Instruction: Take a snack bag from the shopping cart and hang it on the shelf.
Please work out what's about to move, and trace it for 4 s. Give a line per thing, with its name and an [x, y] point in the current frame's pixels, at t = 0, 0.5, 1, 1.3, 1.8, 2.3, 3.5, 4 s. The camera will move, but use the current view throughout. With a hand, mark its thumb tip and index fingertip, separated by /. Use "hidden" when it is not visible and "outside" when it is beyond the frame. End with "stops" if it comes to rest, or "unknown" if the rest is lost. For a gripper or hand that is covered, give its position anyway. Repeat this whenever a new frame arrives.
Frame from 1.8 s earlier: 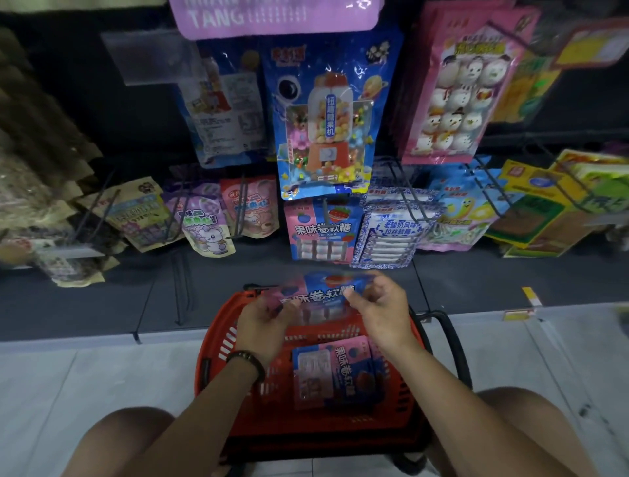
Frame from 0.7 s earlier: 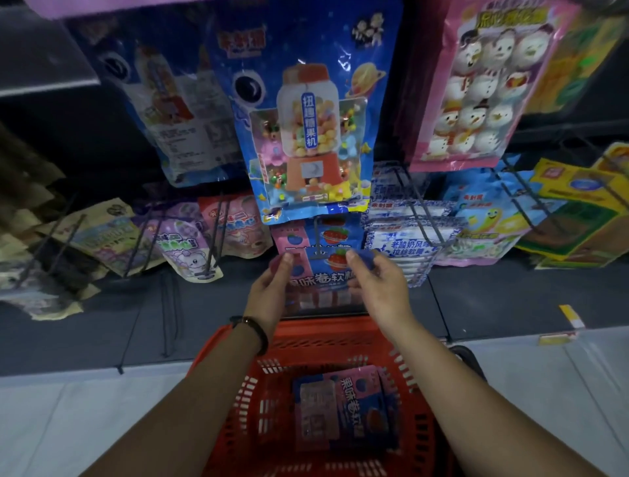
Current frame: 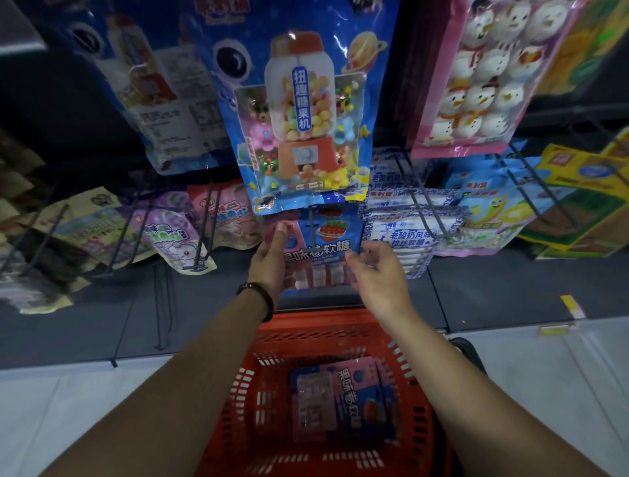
pink and blue fruit roll candy bag: [341, 400] [341, 400] [336, 398] [328, 400] [329, 379] [307, 359] [299, 339] [305, 342]
left hand: [279, 224]/[282, 242] [299, 344]/[295, 345] [302, 384]/[302, 376] [303, 365]/[303, 359] [294, 369]/[294, 355] [271, 351]/[278, 341] [282, 359]/[286, 345] [265, 341]/[273, 329]
right hand: [343, 245]/[354, 244] [342, 342]/[352, 356] [353, 407]/[361, 390] [350, 413]/[362, 405] [340, 393]/[332, 391] [341, 325]/[340, 316] [312, 356]/[309, 336] [349, 324]/[344, 318]

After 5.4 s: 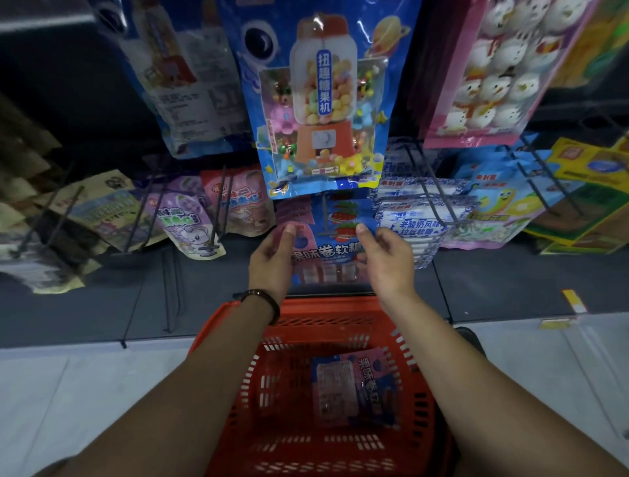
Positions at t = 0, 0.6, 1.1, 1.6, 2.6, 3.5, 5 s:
pink and blue fruit roll candy bag: [325, 255] [327, 250] [322, 238] stops
pink and blue fruit roll candy bag: [354, 388] [354, 388] [354, 388] [347, 384] [330, 388] [314, 374] [321, 316]
left hand: [295, 222]/[288, 233] [296, 213]/[288, 228] [316, 352]/[313, 343] [311, 391]/[306, 380] [298, 365]/[294, 347] [294, 388]/[282, 380] [292, 326]/[289, 327]
right hand: [359, 218]/[360, 243] [362, 230]/[367, 239] [358, 359]/[368, 366] [355, 375]/[365, 374] [334, 370]/[339, 370] [347, 384]/[340, 370] [369, 308]/[369, 303]

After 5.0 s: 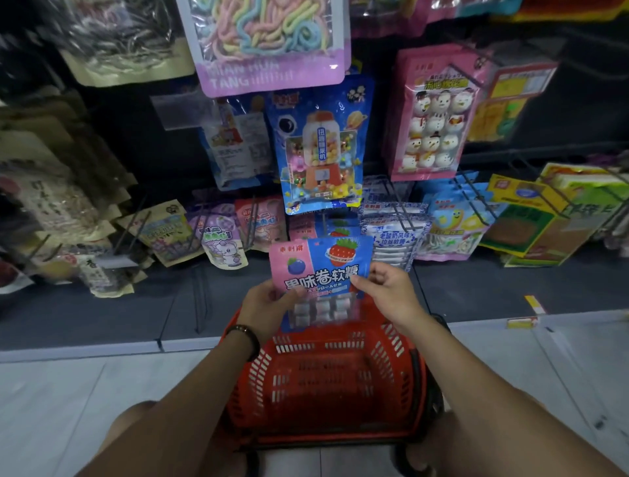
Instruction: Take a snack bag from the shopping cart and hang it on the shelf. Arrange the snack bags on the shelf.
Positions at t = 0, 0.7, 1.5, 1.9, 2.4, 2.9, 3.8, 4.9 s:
pink and blue fruit roll candy bag: [321, 282] [329, 262] [326, 252] [324, 253] [323, 240] [323, 228] stops
white and blue yogurt candy bags: [393, 239] [393, 239] [393, 239] [393, 239] [393, 239] [393, 239] [390, 232] [389, 222]
left hand: [302, 291]/[300, 293] [306, 251]/[314, 259] [302, 241]/[304, 250] [320, 290]/[314, 254] [328, 278]/[313, 242] [327, 264]/[311, 227] [385, 274]/[380, 229] [380, 260]/[375, 228]
right hand: [353, 280]/[353, 276] [352, 244]/[350, 255] [346, 247]/[357, 248] [344, 278]/[346, 266] [332, 275]/[335, 243] [332, 263]/[335, 231] [398, 259]/[404, 236] [398, 248]/[397, 235]

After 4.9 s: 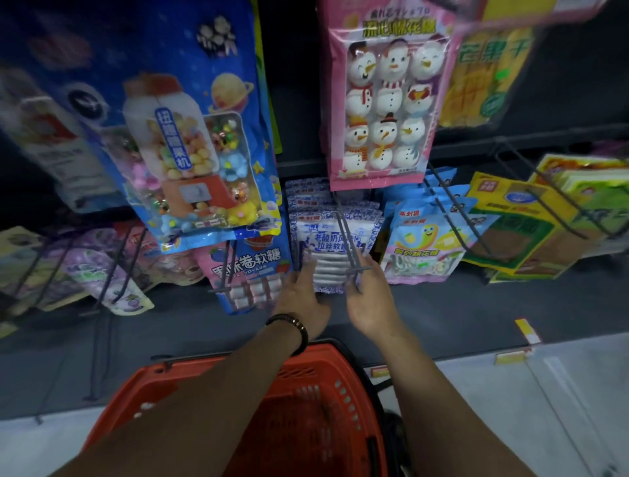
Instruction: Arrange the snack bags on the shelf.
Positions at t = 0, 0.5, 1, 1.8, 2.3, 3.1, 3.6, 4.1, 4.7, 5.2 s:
white and blue yogurt candy bags: [333, 248] [297, 272] [297, 272] [297, 272] [297, 272] [297, 272] [297, 272] [297, 272] hidden hidden
blue gumball machine candy bag: [172, 128] [172, 128] [193, 137] [216, 140] [164, 136] [194, 153] stops
left hand: [323, 304]/[316, 256] [260, 373]/[267, 332] [154, 245]/[144, 136] [163, 232]/[160, 154] outside unknown
right hand: [351, 282]/[350, 260] [311, 344]/[299, 308] [226, 240]/[173, 145] [230, 190]/[183, 87] [37, 175]/outside unknown

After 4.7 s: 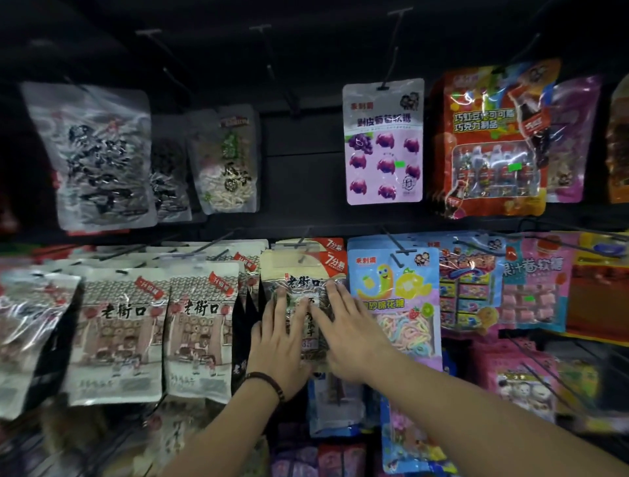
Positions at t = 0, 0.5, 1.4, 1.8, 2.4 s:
white snack bag with storefront picture: [201, 330] [201, 330] [203, 331] [209, 320] [207, 320]
left hand: [320, 357]/[303, 295] [327, 344]/[307, 282] [230, 399]/[204, 312] [229, 376]/[218, 295] [224, 392]/[212, 310]
right hand: [329, 350]/[312, 294] [326, 322]/[317, 286] [224, 360]/[216, 301] [221, 342]/[228, 286] [227, 349]/[225, 298]

